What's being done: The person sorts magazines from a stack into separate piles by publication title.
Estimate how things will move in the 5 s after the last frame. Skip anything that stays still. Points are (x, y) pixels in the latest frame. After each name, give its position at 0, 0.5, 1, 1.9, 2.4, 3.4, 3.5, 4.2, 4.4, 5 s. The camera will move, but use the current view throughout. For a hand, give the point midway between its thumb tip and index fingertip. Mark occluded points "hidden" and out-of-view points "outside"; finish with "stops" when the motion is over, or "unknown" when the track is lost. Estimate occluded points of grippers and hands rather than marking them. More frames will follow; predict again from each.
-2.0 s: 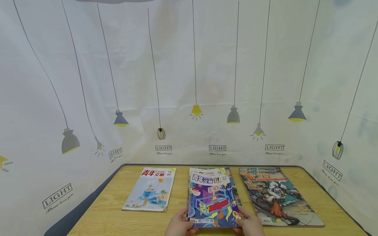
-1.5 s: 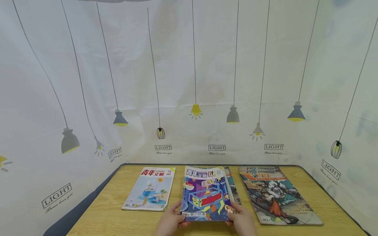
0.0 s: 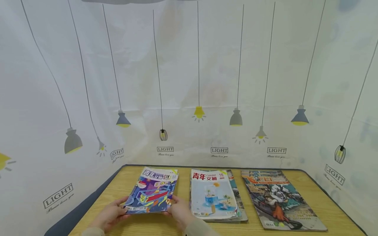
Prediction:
white and blue popsicle-cover magazine: (213, 193) (213, 193) (213, 193) (213, 193) (213, 193) (214, 194) (213, 194) (214, 199) (214, 200) (214, 203)
left hand: (131, 200) (129, 204) (128, 200) (183, 199) (194, 203) (193, 209) (193, 209) (192, 218) stops
right hand: (172, 199) (168, 205) (169, 208) (213, 196) (235, 201) (235, 205) (235, 205) (236, 210) (236, 214) (235, 217)

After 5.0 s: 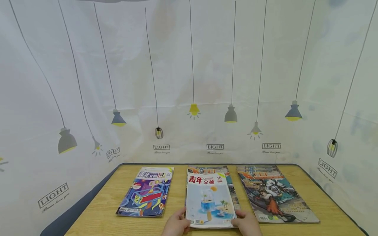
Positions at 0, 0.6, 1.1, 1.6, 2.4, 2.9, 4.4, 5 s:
white and blue popsicle-cover magazine: (210, 199) (208, 199) (209, 199) (209, 198) (186, 189) (158, 188) (144, 196) (144, 195)
left hand: (188, 211) (188, 211) (187, 211) (187, 212) (165, 201) (137, 200) (124, 199) (165, 194)
right hand: (230, 212) (229, 211) (231, 211) (231, 212) (207, 199) (179, 197) (166, 204) (198, 195)

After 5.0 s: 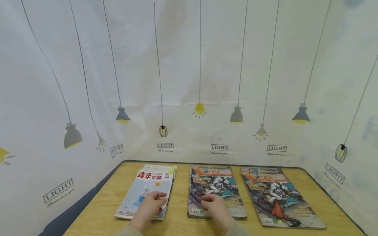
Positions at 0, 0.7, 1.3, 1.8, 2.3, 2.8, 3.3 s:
comic magazine with orange title: (216, 190) (216, 190) (215, 192) (215, 192) (216, 193) (215, 198) (215, 198)
left hand: (169, 193) (191, 198) (191, 201) (192, 201) (191, 205) (188, 211) (189, 210)
right hand: (201, 195) (234, 197) (238, 204) (238, 204) (238, 206) (239, 211) (240, 213)

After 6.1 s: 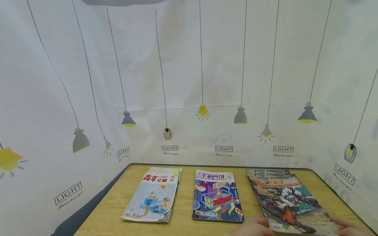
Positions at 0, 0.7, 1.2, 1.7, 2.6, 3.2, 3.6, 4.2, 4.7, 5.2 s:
purple illustrated magazine: (217, 195) (217, 195) (217, 195) (217, 195) (217, 195) (217, 195) (217, 197) (218, 204) stops
left hand: (272, 223) (262, 223) (229, 204) (202, 193) (197, 201) (197, 200) (198, 203) (195, 212) stops

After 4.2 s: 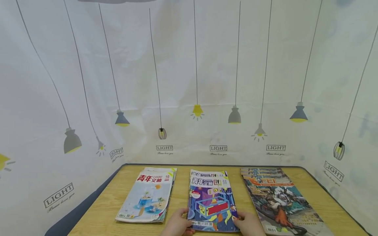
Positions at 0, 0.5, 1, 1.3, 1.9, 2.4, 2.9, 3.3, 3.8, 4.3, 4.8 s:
purple illustrated magazine: (213, 203) (212, 203) (212, 203) (212, 201) (196, 195) (168, 195) (150, 195) (148, 197) (147, 200) stops
left hand: (190, 212) (190, 212) (191, 211) (190, 210) (174, 204) (147, 205) (129, 203) (125, 206) (125, 204) (159, 195) (185, 198)
right hand: (233, 214) (234, 213) (234, 214) (234, 212) (220, 207) (191, 203) (171, 201) (166, 206) (167, 209) (190, 203) (214, 199)

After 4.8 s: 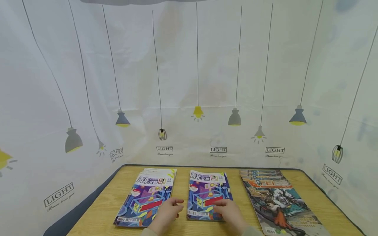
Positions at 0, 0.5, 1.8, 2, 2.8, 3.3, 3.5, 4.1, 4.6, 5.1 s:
right hand: (213, 201) (230, 199) (230, 207) (230, 207) (229, 203) (231, 204) (232, 205) (232, 206) (232, 204) (226, 204)

